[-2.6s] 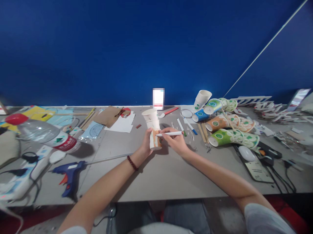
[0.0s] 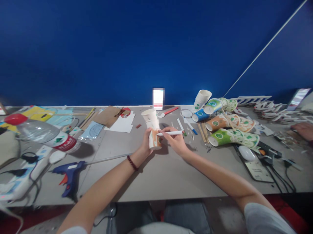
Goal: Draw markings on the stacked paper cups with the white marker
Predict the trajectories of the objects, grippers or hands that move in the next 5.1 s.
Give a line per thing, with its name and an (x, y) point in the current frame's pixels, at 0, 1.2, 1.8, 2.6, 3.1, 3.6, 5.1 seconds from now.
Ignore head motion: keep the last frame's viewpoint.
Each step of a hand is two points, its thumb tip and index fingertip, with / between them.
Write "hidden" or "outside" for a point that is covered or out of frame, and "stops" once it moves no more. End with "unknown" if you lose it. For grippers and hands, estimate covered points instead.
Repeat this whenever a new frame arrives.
right hand: (162, 133)/(162, 134) (162, 135)/(162, 137) (164, 131)/(163, 133) (163, 134)/(163, 136) (163, 136)/(162, 138) (162, 136)/(162, 138) (162, 138)/(162, 141)

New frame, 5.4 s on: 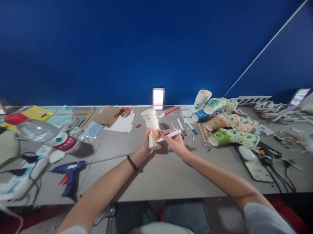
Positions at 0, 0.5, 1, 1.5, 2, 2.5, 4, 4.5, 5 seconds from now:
right hand: (162, 137)/(161, 139) (161, 136)/(161, 139) (161, 137)/(161, 140) (161, 137)/(161, 140) (162, 136)/(160, 138) (161, 137)/(160, 141) (162, 137)/(160, 140) (161, 138)/(160, 142) (164, 131)/(163, 133)

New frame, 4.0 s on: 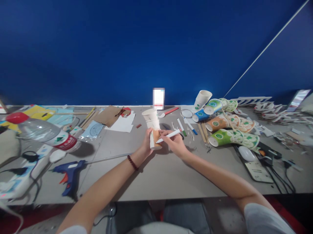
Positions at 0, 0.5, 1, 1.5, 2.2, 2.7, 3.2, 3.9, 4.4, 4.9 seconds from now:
white marker: (168, 136) (168, 137) (171, 133) (174, 128) (171, 130) stops
right hand: (162, 137)/(160, 140) (162, 138)/(160, 142) (164, 131)/(163, 133) (166, 127)/(166, 128) (164, 130)/(163, 130) (164, 131)/(162, 130) (164, 131)/(162, 130) (163, 132)/(163, 134) stops

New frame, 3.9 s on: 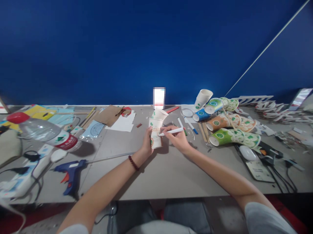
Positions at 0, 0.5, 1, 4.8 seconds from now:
right hand: (164, 132)/(163, 134) (164, 132)/(163, 134) (164, 131)/(163, 133) (161, 135)/(164, 127)

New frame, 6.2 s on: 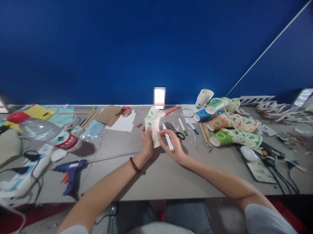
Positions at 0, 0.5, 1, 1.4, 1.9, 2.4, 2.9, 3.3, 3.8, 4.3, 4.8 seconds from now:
right hand: (161, 139)/(160, 134) (160, 141)/(157, 136) (160, 141)/(158, 136) (160, 141)/(158, 135) (160, 141)/(158, 136) (160, 141)/(157, 136) (160, 142)/(157, 136) (160, 141)/(158, 136) (164, 135)/(162, 134) (165, 135)/(159, 134) (162, 138)/(157, 137)

